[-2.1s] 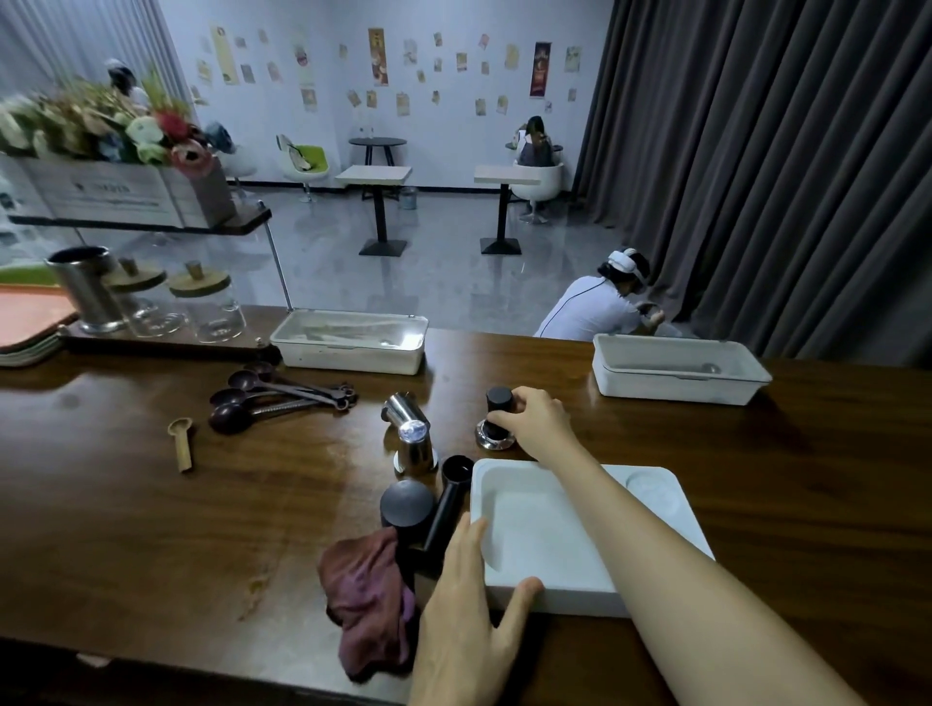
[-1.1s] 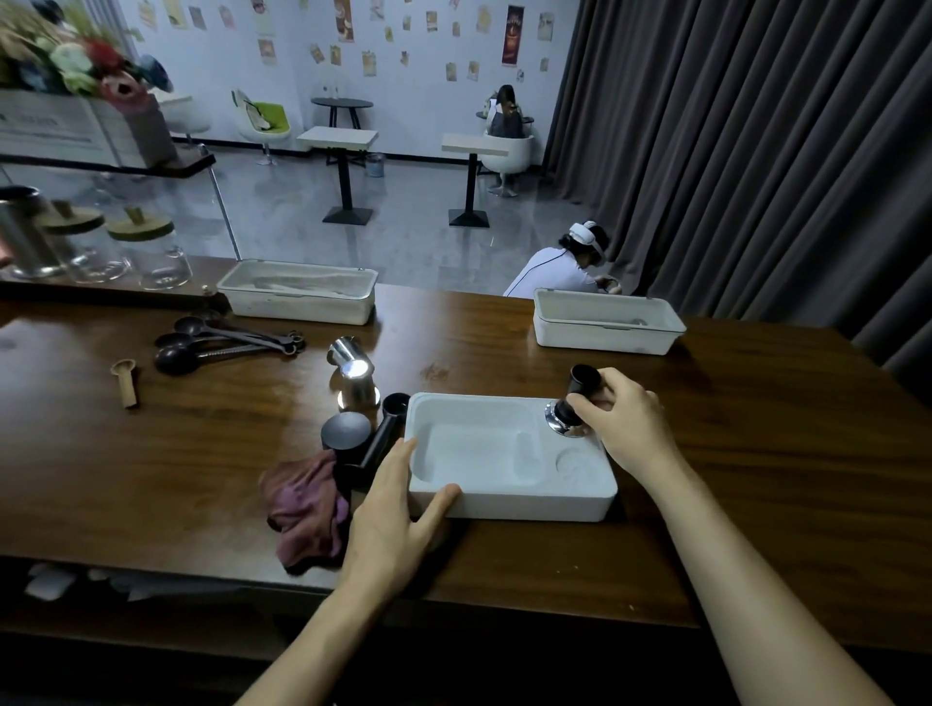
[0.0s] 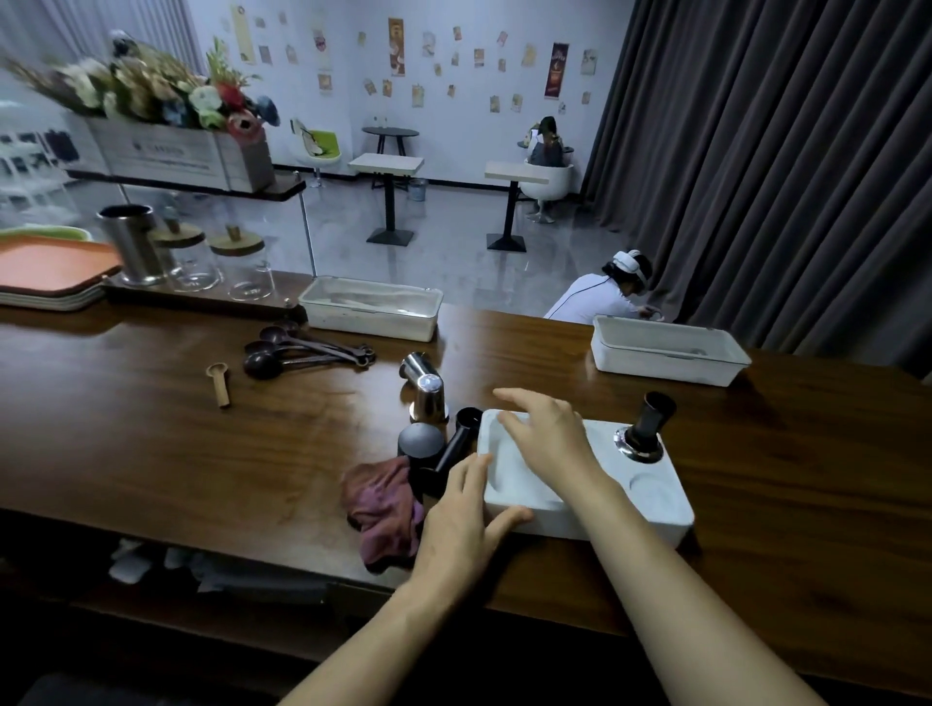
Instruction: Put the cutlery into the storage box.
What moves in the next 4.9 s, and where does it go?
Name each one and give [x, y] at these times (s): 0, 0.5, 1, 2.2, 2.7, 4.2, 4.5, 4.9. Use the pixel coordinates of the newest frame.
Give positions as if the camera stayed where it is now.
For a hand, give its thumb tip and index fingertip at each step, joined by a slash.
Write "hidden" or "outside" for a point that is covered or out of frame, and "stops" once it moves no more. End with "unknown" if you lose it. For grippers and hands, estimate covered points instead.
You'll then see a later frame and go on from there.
round black coffee distributor: [421, 444] [413, 440] [412, 436] [660, 487] [647, 466] stops
small steel cup: [428, 397] [428, 397] [428, 397] [428, 397] [428, 397] [507, 381] [560, 426] [556, 432]
left hand: [528, 502]/[489, 446] [509, 507]/[489, 453] [502, 494]/[497, 457] [532, 504]/[494, 453] [525, 485]/[490, 433] [507, 486]/[487, 427] [505, 488]/[484, 430] [497, 473]/[480, 425]
right hand: [503, 412]/[495, 391] [410, 439]/[422, 428] [406, 444]/[423, 433] [654, 486]/[657, 454] [642, 475]/[648, 442] [504, 371]/[513, 354] [555, 413]/[564, 399] [552, 428]/[557, 422]

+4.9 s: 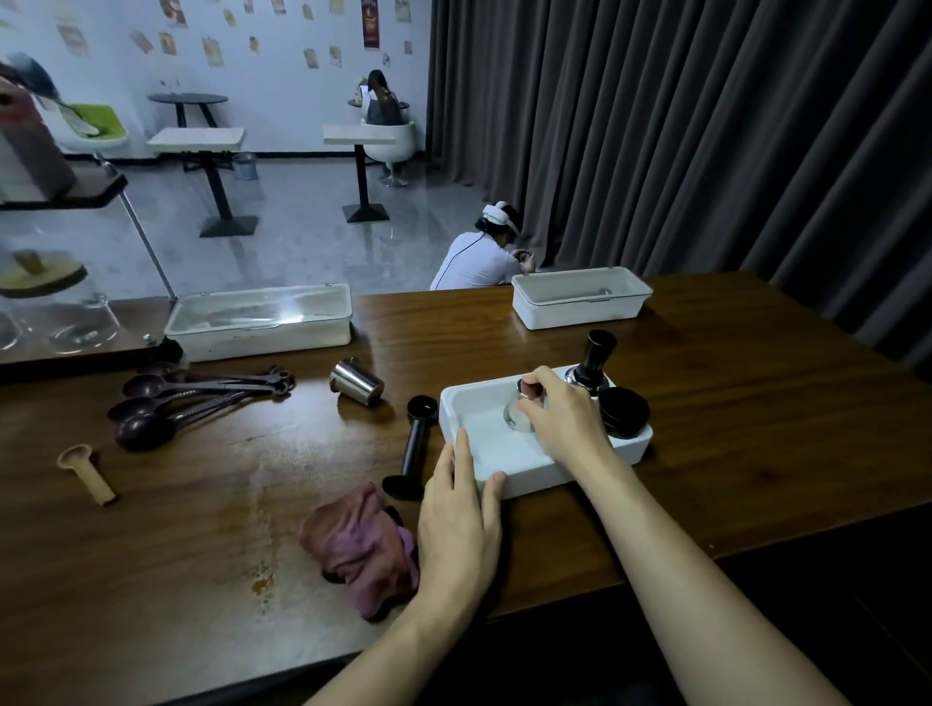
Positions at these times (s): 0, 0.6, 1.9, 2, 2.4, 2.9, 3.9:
small steel cup: [357, 383] [357, 383] [517, 394] [542, 414] [555, 430] [545, 432] [545, 432]
black coffee scoop with tamper end: [414, 447] [414, 447] [414, 447] [414, 447] [414, 447] [414, 447] [484, 386]
left hand: [493, 468]/[455, 423] [461, 460]/[440, 427] [481, 462]/[456, 430] [483, 466]/[460, 433] [482, 466]/[457, 434] [445, 451]/[436, 409] [475, 410]/[467, 385]
right hand: [524, 403]/[527, 396] [383, 366]/[381, 344] [515, 409]/[522, 382] [542, 424]/[544, 397] [560, 436]/[551, 421] [580, 435]/[567, 405] [653, 443]/[642, 417]

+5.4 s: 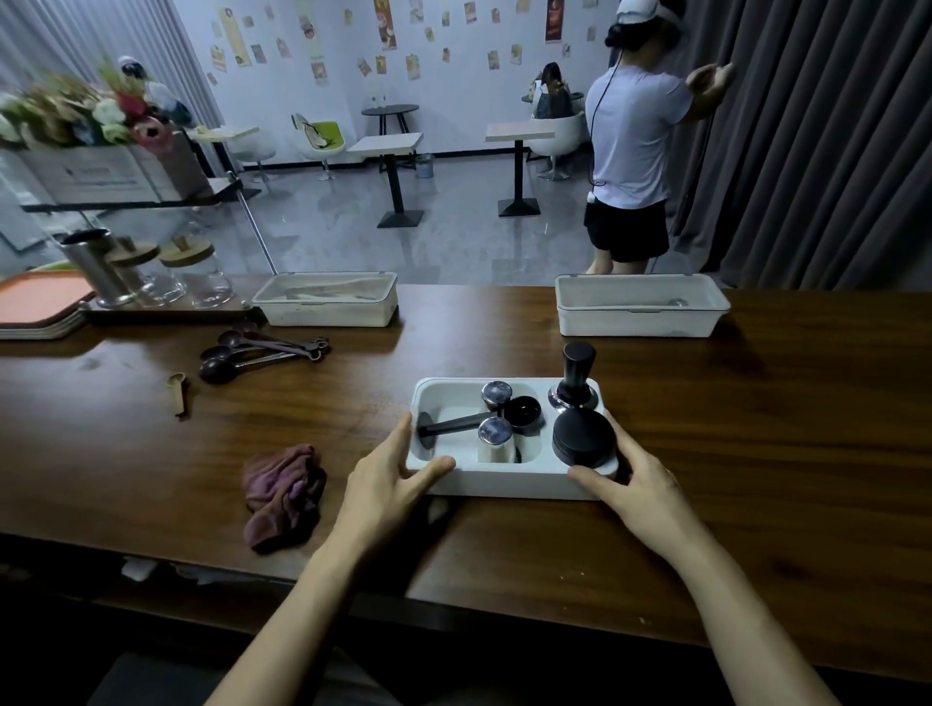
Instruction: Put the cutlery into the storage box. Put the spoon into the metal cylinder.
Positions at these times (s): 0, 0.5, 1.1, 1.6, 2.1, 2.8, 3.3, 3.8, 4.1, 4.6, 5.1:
black-handled steel coffee tamper: [575, 377] [552, 342] [521, 257] [523, 259] [521, 254] [518, 265] stops
round black coffee distributor: [584, 437] [554, 397] [517, 297] stops
small steel cup: [497, 397] [476, 359] [460, 274] [467, 276] [466, 272] [467, 283] stops
small steel cup: [495, 440] [472, 398] [453, 299] [461, 299] stops
black coffee scoop with tamper end: [473, 422] [449, 378] [433, 286] [445, 287] [446, 283] [449, 295] stops
white compartment storage box: [511, 437] [488, 398] [474, 308] [480, 309] [480, 305] [483, 313] stops
left hand: [450, 461]/[432, 407] [427, 424]/[402, 372] [416, 303]/[408, 292] [439, 310]/[414, 286] [442, 302]/[417, 284] [431, 317]/[400, 296] [351, 355]/[329, 321] [165, 398]/[137, 361] [56, 336]/[37, 315] [59, 269]/[39, 244] [104, 262]/[80, 238]
right hand: [571, 465]/[601, 401] [534, 428]/[568, 362] [499, 319]/[525, 280] [497, 309]/[526, 279] [497, 304]/[525, 272] [501, 315]/[537, 296] [419, 359]/[431, 342] [202, 371]/[227, 347] [63, 328]/[98, 309] [56, 281]/[84, 257] [97, 300]/[117, 282]

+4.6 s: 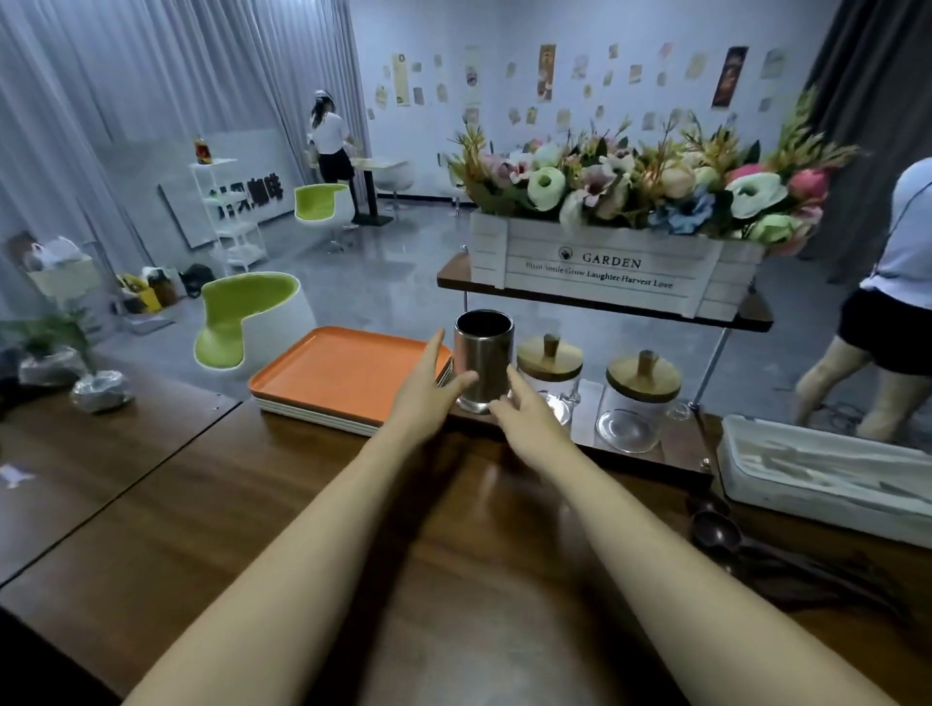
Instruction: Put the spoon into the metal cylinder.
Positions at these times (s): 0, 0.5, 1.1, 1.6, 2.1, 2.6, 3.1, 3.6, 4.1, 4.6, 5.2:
steel cylinder holder: [484, 360] [485, 359] [517, 463] outside outside outside outside outside outside outside outside
dark purple long spoon with ribbed handle: [813, 612] [813, 612] [813, 612] [813, 612] [861, 594] outside [931, 650] outside outside outside outside
left hand: [476, 373]/[439, 328] [502, 361]/[461, 319] [537, 467]/[478, 406] outside/[713, 616] outside/[730, 646] outside/[738, 645] outside/[745, 647] outside/[761, 617] outside/[774, 654] outside/[743, 636] outside/[753, 637]
right hand: [488, 398]/[505, 359] [546, 439]/[550, 406] [776, 555]/[751, 529] [813, 614]/[786, 590] [849, 586]/[827, 572] outside [877, 580]/[878, 583] [848, 631]/[839, 637] [831, 635]/[832, 641] [850, 610]/[820, 617] [798, 564]/[782, 550]

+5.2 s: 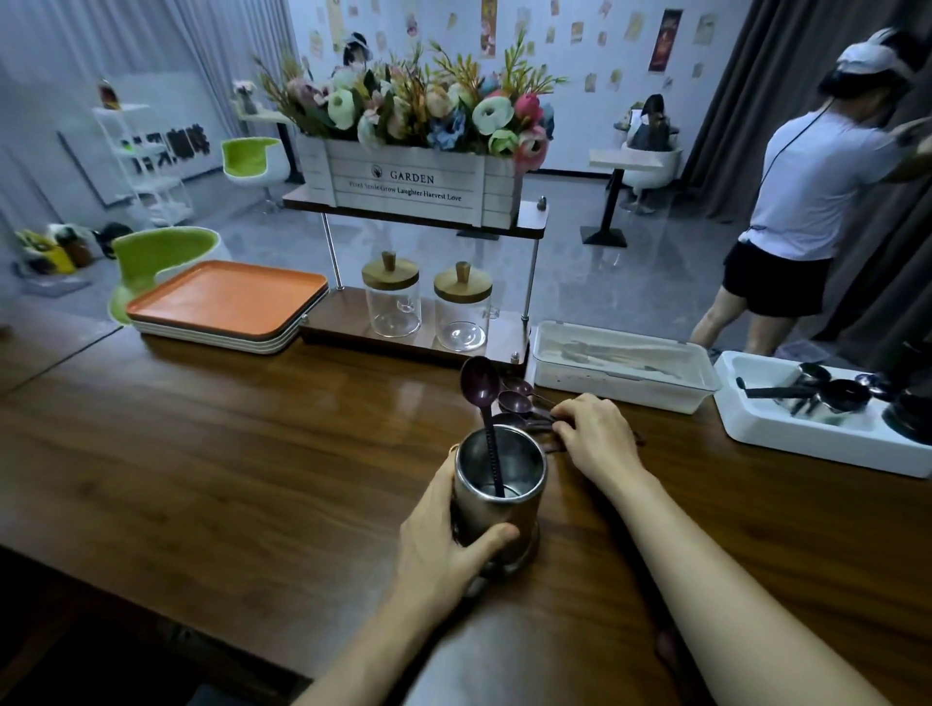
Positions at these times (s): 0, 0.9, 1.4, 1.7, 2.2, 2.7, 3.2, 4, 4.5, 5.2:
dark purple long spoon: [558, 426] [557, 402] [561, 374] [540, 384] [540, 400] [515, 436] [502, 432] [484, 422] stops
dark purple long spoon: [556, 413] [556, 413] [556, 413] [556, 413] [556, 413] [556, 413] [556, 413] [556, 413] [569, 434] [569, 382]
left hand: [518, 520]/[470, 442] [511, 522]/[466, 442] [510, 522]/[466, 443] [509, 521]/[462, 443] [510, 520]/[464, 443] [509, 519]/[466, 444] [505, 513]/[459, 440] [506, 513]/[458, 440] [506, 512]/[458, 442] [509, 517]/[441, 428]
right hand: [558, 419]/[552, 412] [554, 400]/[553, 395] [549, 336]/[532, 342] [541, 340]/[532, 356] [548, 361]/[539, 376] [510, 425]/[506, 425] [518, 412]/[503, 421] [549, 447]/[545, 449] [555, 426]/[542, 427] [576, 345]/[571, 346]

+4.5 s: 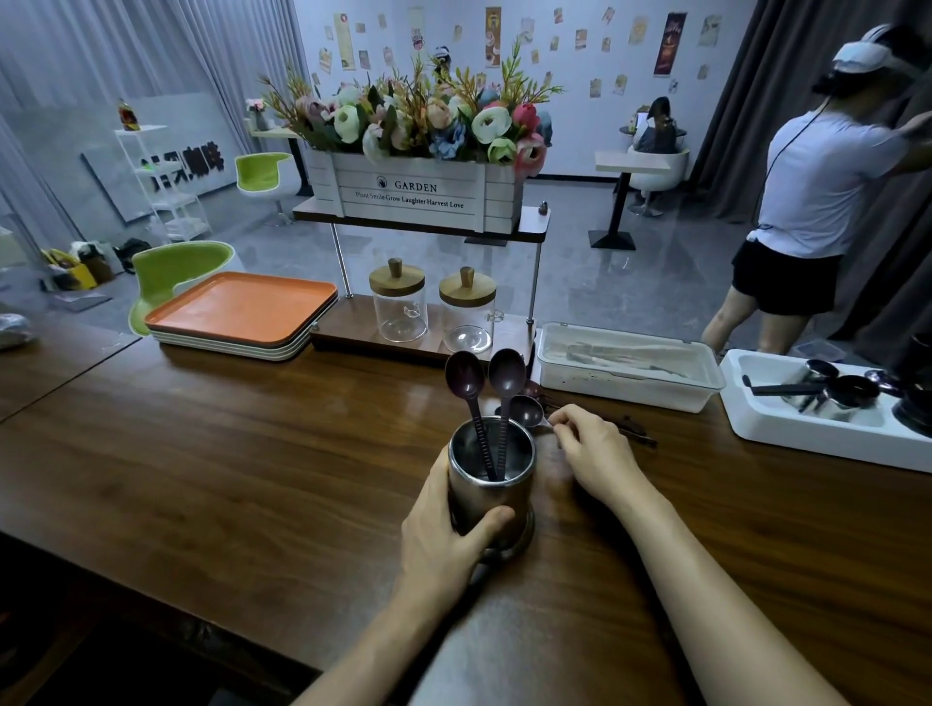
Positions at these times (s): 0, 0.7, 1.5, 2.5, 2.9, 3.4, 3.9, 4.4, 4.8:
steel cylinder holder: [491, 486] [491, 490] [485, 485] [476, 474] [477, 474] [477, 475] [482, 485] stops
dark purple long spoon: [574, 432] [568, 381] [515, 423] [501, 417] stops
reddish-brown long spoon: hidden hidden hidden [575, 402] [571, 408] [574, 406] [567, 385] [525, 411] [520, 423]
left hand: [510, 508]/[464, 441] [513, 512]/[446, 427] [508, 509]/[445, 429] [502, 498]/[439, 431] [504, 493]/[441, 430] [502, 490]/[438, 429] [506, 504]/[444, 432] [505, 506]/[438, 428] [499, 503]/[436, 426]
right hand: [559, 426]/[546, 426] [575, 343]/[570, 344] [517, 415]/[514, 426] [571, 399]/[567, 394] [566, 408]/[562, 402] [563, 395]/[560, 395] [576, 360]/[569, 362] [525, 405]/[522, 410] [527, 406]/[516, 421]

